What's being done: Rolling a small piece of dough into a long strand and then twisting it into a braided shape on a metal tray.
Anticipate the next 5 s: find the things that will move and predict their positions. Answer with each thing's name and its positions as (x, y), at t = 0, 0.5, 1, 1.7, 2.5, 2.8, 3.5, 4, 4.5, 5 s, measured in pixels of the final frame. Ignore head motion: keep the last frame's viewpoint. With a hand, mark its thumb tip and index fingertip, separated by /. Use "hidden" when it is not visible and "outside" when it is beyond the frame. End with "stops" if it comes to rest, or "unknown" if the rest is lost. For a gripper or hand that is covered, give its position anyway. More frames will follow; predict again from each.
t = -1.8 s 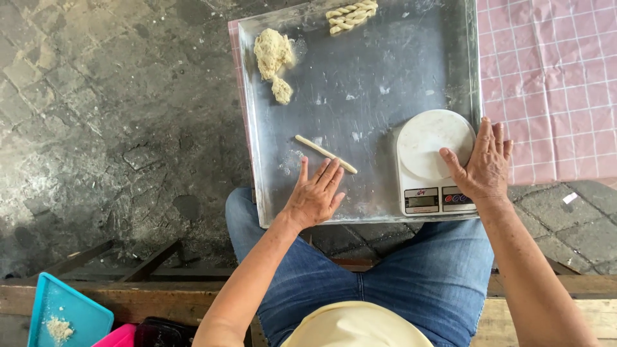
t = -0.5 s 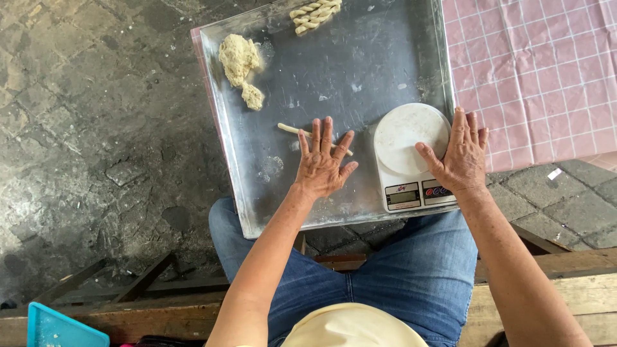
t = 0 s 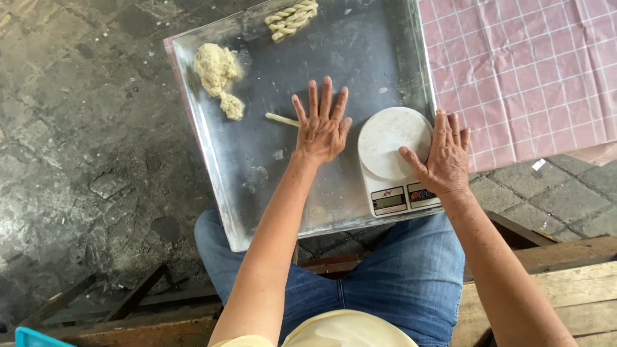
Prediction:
thin dough strand: (299, 124) (303, 115) (302, 168) (299, 167) (298, 163) (297, 159) (301, 144) (302, 141) (296, 154) (289, 161)
left hand: (349, 119)/(345, 91) (355, 97)/(346, 65) (341, 192)/(336, 160) (269, 162)/(275, 159) (300, 188)/(286, 158) (302, 182)/(288, 151) (307, 157)/(296, 125) (310, 107)/(298, 74) (293, 139)/(273, 106) (301, 197)/(289, 168)

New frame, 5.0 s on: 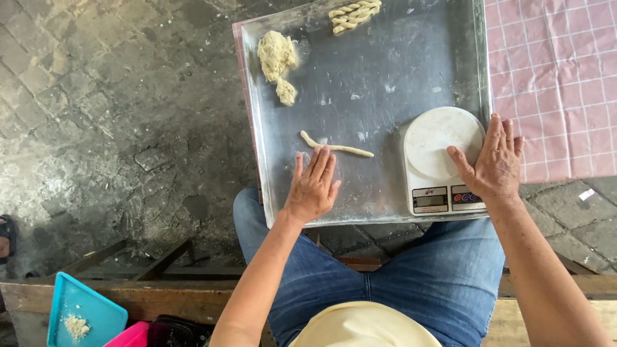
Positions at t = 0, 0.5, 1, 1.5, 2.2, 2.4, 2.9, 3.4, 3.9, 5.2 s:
thin dough strand: (335, 147) (337, 142) (340, 132) (345, 118) (349, 105) (342, 125) (334, 146) (341, 133) (350, 122) (352, 141)
left hand: (341, 184)/(335, 153) (348, 174)/(338, 142) (356, 158)/(345, 125) (367, 129)/(357, 94) (377, 98)/(370, 64) (364, 142)/(359, 109) (349, 193)/(348, 167) (368, 177)/(368, 144) (394, 147)/(386, 111) (367, 174)/(364, 141)

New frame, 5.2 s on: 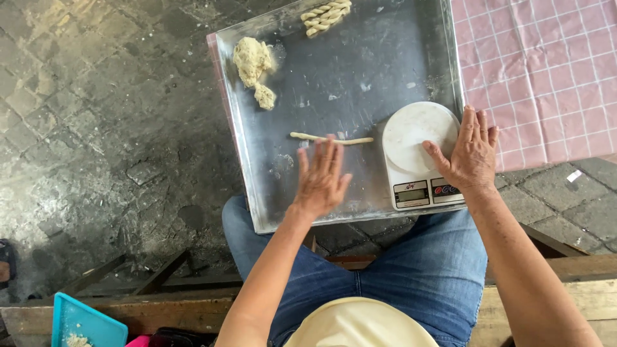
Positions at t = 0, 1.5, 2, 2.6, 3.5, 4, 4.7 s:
thin dough strand: (332, 141) (327, 147) (323, 152) (323, 143) (326, 130) hidden hidden
left hand: (350, 172)/(343, 141) (313, 177)/(300, 151) (322, 188)/(314, 159) (316, 174)/(316, 146) (326, 155)/(324, 125) (327, 135)/(322, 105) (328, 158)/(323, 129)
right hand: (424, 146)/(469, 108) (435, 138)/(468, 108) (335, 193)/(337, 166) (323, 173)/(329, 144) (323, 156)/(331, 123) (321, 138)/(331, 104) (321, 162)/(329, 127)

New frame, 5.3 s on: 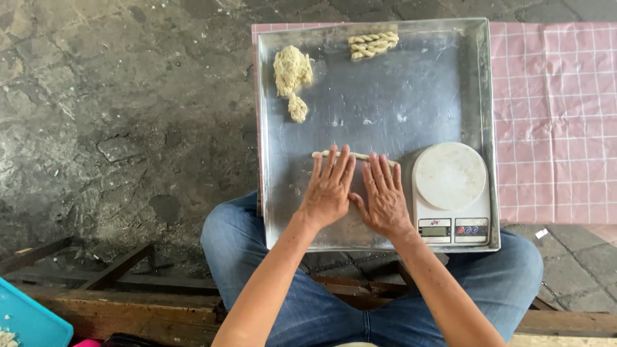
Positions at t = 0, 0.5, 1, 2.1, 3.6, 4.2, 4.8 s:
thin dough strand: (357, 156) (357, 154) (359, 144) (360, 129) (356, 149) (355, 145) (359, 137)
left hand: (346, 191)/(354, 158) (345, 190)/(354, 159) (348, 170)/(353, 140) (352, 136)/(358, 106) (345, 167)/(353, 138) (348, 177)/(355, 148) (350, 160)/(357, 132)
right hand: (348, 196)/(363, 163) (356, 187)/(357, 161) (353, 168)/(367, 138) (354, 137)/(372, 104) (351, 166)/(362, 136) (348, 177)/(359, 145) (349, 160)/(364, 128)

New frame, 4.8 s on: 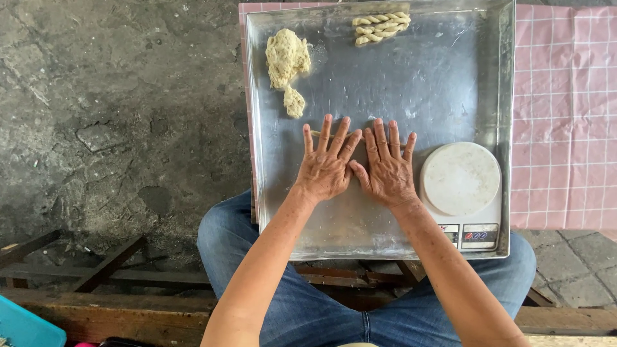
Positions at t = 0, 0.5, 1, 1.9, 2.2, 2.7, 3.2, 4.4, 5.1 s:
thin dough strand: (362, 139) (363, 123) (366, 127) (357, 175) (353, 186) (356, 166) (358, 131) (354, 175) (359, 136)
left hand: (351, 164)/(359, 133) (355, 128)/(358, 95) (368, 97)/(367, 64) (342, 201)/(346, 169) (339, 225)/(339, 193) (350, 178)/(348, 147) (355, 111)/(352, 78) (347, 191)/(348, 161) (358, 113)/(352, 78)
right hand: (351, 164)/(367, 128) (363, 126)/(382, 94) (375, 94)/(395, 65) (350, 197)/(370, 160) (352, 219)/(370, 185) (354, 181)/(369, 149) (364, 108)/(390, 77) (350, 194)/(365, 163) (363, 112)/(388, 81)

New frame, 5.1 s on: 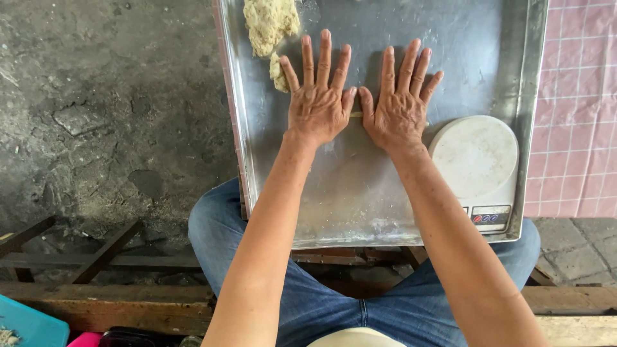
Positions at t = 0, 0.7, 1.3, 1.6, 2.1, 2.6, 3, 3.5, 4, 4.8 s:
thin dough strand: (357, 115) (349, 172) (354, 133) (358, 111) (349, 168) (346, 184) (348, 174) (392, 249) (422, 302) (413, 291)
left hand: (355, 88)/(348, 46) (337, 210)/(339, 175) (350, 124)/(350, 88) (357, 78)/(353, 36) (344, 155)/(345, 119) (311, 207)/(308, 177) (343, 180)/(342, 175) (397, 253)/(391, 243) (425, 308)/(436, 295) (410, 290)/(421, 287)
right hand: (361, 86)/(391, 47) (347, 201)/(363, 164) (358, 125)/(377, 89) (362, 77)/(393, 40) (351, 154)/(374, 117) (373, 210)/(387, 176) (408, 244)/(426, 222) (418, 285)/(411, 270) (429, 307)/(411, 284) (401, 301)/(393, 284)

